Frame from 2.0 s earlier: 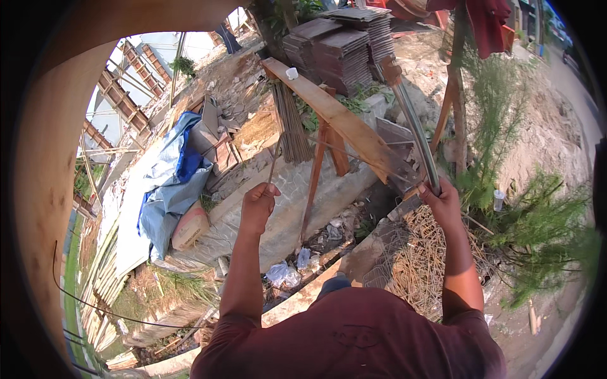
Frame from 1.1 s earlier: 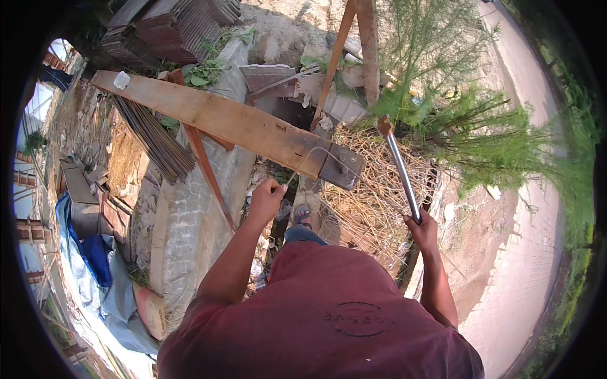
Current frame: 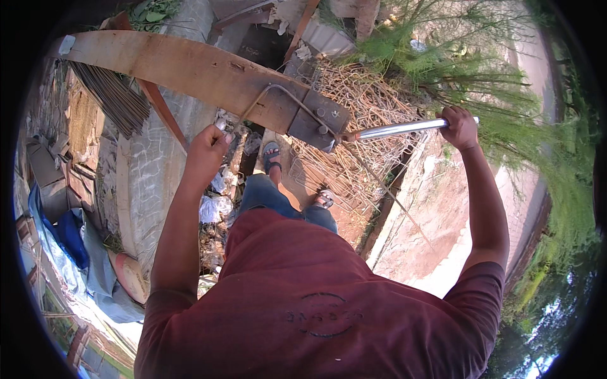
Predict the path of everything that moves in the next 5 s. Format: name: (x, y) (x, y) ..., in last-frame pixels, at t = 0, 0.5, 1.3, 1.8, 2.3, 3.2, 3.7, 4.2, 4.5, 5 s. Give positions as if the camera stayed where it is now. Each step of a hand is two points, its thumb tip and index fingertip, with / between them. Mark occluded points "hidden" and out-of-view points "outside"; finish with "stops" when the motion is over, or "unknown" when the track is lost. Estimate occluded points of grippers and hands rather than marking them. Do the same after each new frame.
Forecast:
steel rebar bending lever: (410, 127) (401, 104) (396, 93) (400, 125) (369, 182) (376, 180) (349, 187) (359, 198) (370, 183) (380, 172)
bent rebar rod: (294, 98) (297, 97) (291, 82) (318, 135) (300, 159) (297, 85) (298, 98) (294, 94) (292, 95) (322, 30)
left hand: (228, 137)/(221, 145) (230, 136)/(222, 143) (214, 142)/(206, 143) (356, 273)/(360, 271) (226, 250)/(221, 246) (204, 247)/(199, 250) (197, 232)/(193, 234) (174, 237)/(170, 233) (175, 244)/(174, 244) (238, 260)/(240, 258)
right hand: (440, 116)/(447, 118) (433, 89)/(429, 86) (428, 99)/(428, 94) (428, 144)/(430, 138) (381, 206)/(391, 200) (393, 208)/(395, 214) (356, 215)/(361, 222) (366, 224)/(370, 231) (379, 217)/(386, 220) (332, 216)/(338, 200)

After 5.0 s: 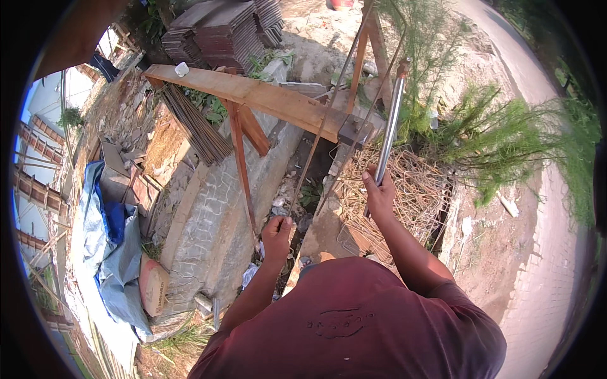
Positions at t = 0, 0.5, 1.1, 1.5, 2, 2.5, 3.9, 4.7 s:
steel rebar bending lever: (390, 137) (428, 96) (445, 80) (403, 74) (401, 45) (472, 103) (387, 145) (395, 120)
bent rebar rod: (346, 66) (323, 73) (356, 14) (463, 38) (304, 8) (332, 37) (270, 77) (315, 105)
left hand: (289, 220)/(290, 226) (308, 95)/(316, 85) outside outside unknown
right hand: (366, 175)/(369, 170) (396, 133)/(400, 138) (417, 114)/(414, 113) (391, 107)/(394, 109) (382, 82)/(384, 84) (421, 140)/(423, 133) (363, 171)/(367, 169) (397, 156)/(404, 162)

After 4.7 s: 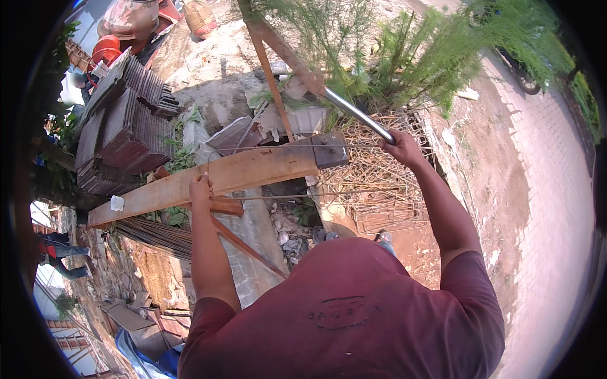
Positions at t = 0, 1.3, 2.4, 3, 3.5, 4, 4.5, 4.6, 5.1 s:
steel rebar bending lever: (356, 112) (339, 125) (350, 121) (339, 126) (395, 120) (380, 107) (362, 110) (365, 111) (370, 112)
bent rebar rod: (266, 148) (260, 160) (269, 160) (260, 153) (288, 157) (284, 164) (289, 165) (286, 165) (286, 170)
left hand: (204, 169)/(207, 175) (200, 188)/(202, 195) (211, 196)/(213, 198) (224, 176)/(206, 172) (221, 173)/(202, 174) (214, 181)/(199, 176) (217, 177)/(197, 177) (217, 177)/(197, 176) (209, 190)/(208, 179)
right hand: (381, 145)/(389, 144) (368, 145)/(378, 139) (379, 142)/(390, 138) (361, 147)/(372, 144) (420, 114)/(427, 112) (377, 87)/(383, 81) (351, 87)/(358, 82) (356, 88)/(362, 84) (365, 89)/(371, 85)

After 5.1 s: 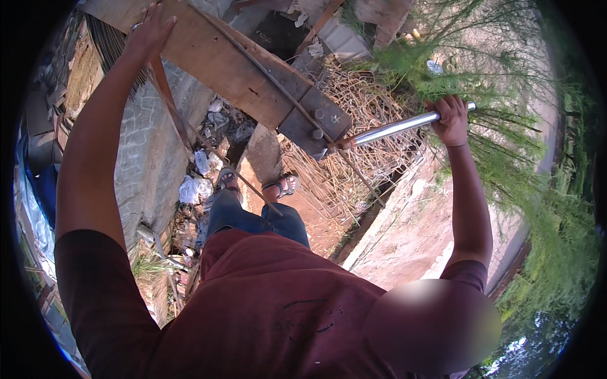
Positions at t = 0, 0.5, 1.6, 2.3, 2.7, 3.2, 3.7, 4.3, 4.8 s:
steel rebar bending lever: (403, 125) (401, 127) (329, 218) (347, 204) (326, 209) (355, 209) (380, 182) (306, 171) (384, 189)
bent rebar rod: (261, 69) (264, 70) hidden (261, 58) (259, 56) (265, 60) (261, 59) (255, 59) (240, 49)
right hand: (429, 104)/(440, 111) (436, 112)/(445, 115) (331, 259)/(338, 268) (357, 248)/(368, 259) (325, 254)/(333, 263) (361, 241)/(374, 250) (411, 197)/(414, 205) (277, 216)/(280, 210) (308, 219)/(306, 226)

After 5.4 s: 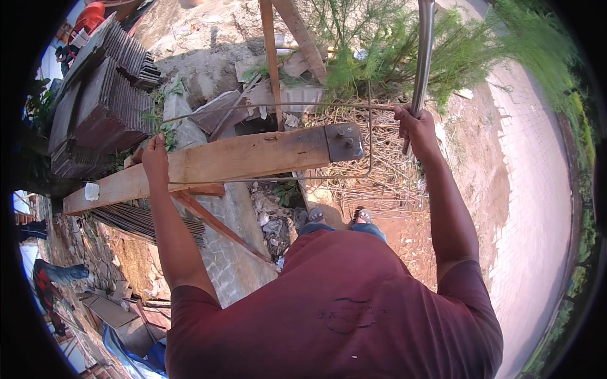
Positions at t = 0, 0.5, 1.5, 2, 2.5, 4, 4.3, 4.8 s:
steel rebar bending lever: (421, 71) (383, 108) (411, 120) (379, 101) (385, 108) (399, 131) (389, 187) (398, 160)
bent rebar rod: (266, 179) (278, 194) (285, 212) (288, 219) (284, 220) (271, 215) (265, 211) (274, 197)
left hand: (160, 136)/(165, 140) (189, 159)/(185, 159) (182, 162)/(176, 170) (179, 162)/(174, 169) (177, 162)/(170, 167) (176, 155)/(171, 163) (179, 157)/(174, 164) (202, 155)/(192, 155)
right hand: (396, 108)/(398, 118) (375, 140)/(380, 148) (430, 102)/(439, 101) (382, 69)/(378, 69) (397, 73)/(391, 74) (430, 111)/(428, 109) (428, 209)/(430, 210) (423, 183)/(427, 188)

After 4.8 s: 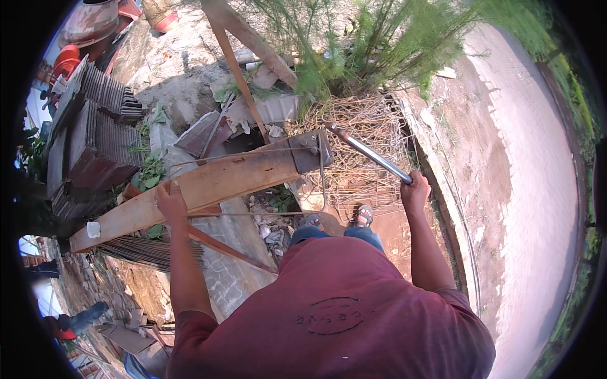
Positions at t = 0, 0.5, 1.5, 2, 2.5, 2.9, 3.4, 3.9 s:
steel rebar bending lever: (377, 158) (397, 142) (391, 151) (378, 162) (375, 175) (400, 158) (401, 159) (376, 153)
bent rebar rod: (256, 214) (278, 185) (278, 155) (286, 152) stops
left hand: (181, 185)/(174, 185) (244, 206)/(237, 200) (260, 218)/(261, 225) (265, 216)/(265, 221) (263, 214)/(268, 224) stops
right hand: (406, 179)/(412, 183) (413, 162)/(423, 169) (414, 169)/(423, 171) (409, 175)/(419, 173) (403, 180)/(414, 174) (429, 168)/(439, 166) (429, 164)/(436, 161) (411, 159)/(421, 163)

